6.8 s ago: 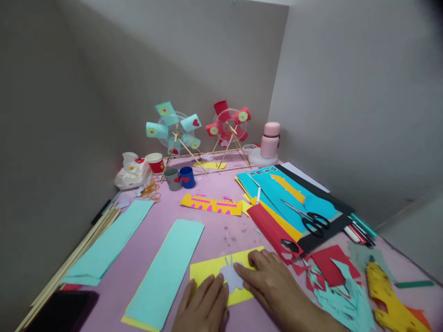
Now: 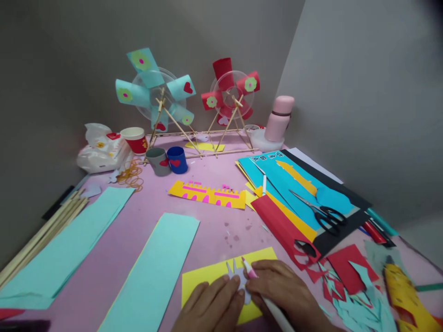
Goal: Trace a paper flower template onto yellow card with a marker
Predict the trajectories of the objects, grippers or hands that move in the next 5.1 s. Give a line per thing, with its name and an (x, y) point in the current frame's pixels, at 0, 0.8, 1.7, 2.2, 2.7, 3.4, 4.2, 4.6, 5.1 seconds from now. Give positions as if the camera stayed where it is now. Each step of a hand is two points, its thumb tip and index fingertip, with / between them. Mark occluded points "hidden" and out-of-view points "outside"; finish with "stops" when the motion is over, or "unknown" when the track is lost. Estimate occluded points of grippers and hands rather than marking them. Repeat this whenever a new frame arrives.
white marker with pink tip: (270, 302) (278, 309) (274, 303) (269, 297) (273, 300) (313, 306) (303, 329) (303, 330) (307, 330)
right hand: (255, 292)/(248, 292) (254, 294)/(247, 288) (256, 290)/(249, 291) (255, 289)/(248, 289) (256, 301)/(247, 289) (260, 294)/(266, 306) (254, 308)/(261, 321) (254, 307)/(262, 321) (258, 307)/(268, 322)

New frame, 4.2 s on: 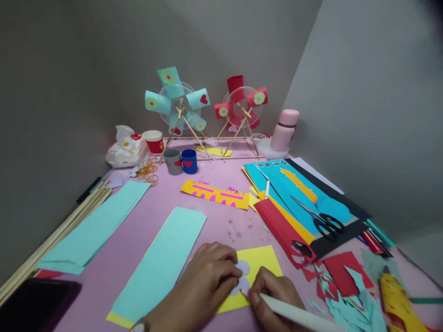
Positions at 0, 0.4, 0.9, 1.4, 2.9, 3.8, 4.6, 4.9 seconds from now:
white marker with pink tip: (294, 314) (295, 315) (298, 314) (302, 311) (304, 302) (298, 306) stops
right hand: (252, 293)/(258, 305) (252, 292)/(258, 305) (256, 292)/(263, 306) (258, 292)/(267, 307) (261, 281)/(267, 294) (255, 280)/(259, 292) (256, 278)/(262, 292) (257, 277)/(264, 290)

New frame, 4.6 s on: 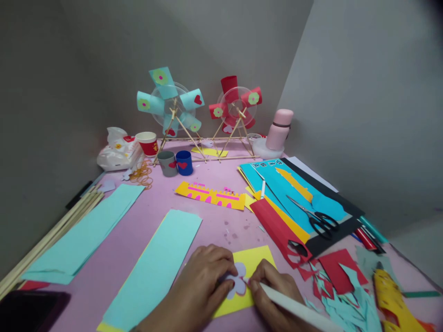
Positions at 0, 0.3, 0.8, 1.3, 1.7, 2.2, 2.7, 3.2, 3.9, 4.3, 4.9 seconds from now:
white marker with pink tip: (295, 307) (296, 306) (296, 301) (297, 300) (295, 298) (289, 288) (286, 284) (283, 285) (278, 286) (275, 285) (273, 282)
right hand: (252, 281)/(258, 294) (252, 279)/(260, 293) (255, 273)/(260, 290) (256, 270)/(261, 287) (255, 267)/(259, 284) (250, 263)/(254, 276) (248, 262)/(251, 274) (245, 263)/(248, 276) (241, 263)/(244, 276) (239, 262)/(242, 275) (238, 260)/(241, 271)

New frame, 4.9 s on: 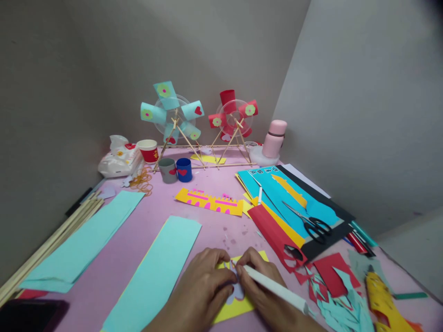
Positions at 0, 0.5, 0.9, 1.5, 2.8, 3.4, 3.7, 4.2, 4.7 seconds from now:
left hand: (230, 285)/(241, 293) (231, 285)/(240, 292) (232, 283)/(240, 290) (232, 284)/(238, 292) (227, 288)/(228, 292) stops

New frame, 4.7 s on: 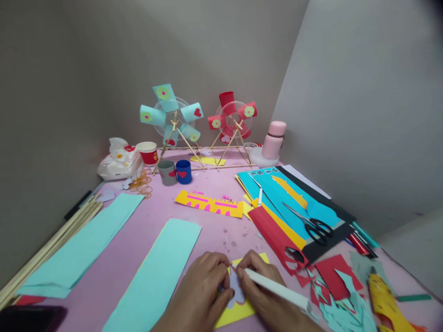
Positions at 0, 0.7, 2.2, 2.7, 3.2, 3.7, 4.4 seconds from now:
white marker with pink tip: (273, 286) (274, 287) (278, 292) (274, 293) (269, 291) (266, 287) (273, 272)
left hand: (227, 292)/(228, 296) (227, 290)/(228, 294) (226, 291)/(233, 271) (226, 291)/(233, 273) (227, 294)/(232, 276) (225, 294)/(233, 274) (225, 289)/(232, 293)
right hand: (239, 268)/(241, 280) (238, 269)/(241, 282) (239, 275)/(244, 288) (236, 275)/(241, 290) (234, 274)/(238, 286) (231, 271)/(236, 283) (239, 258)/(244, 273)

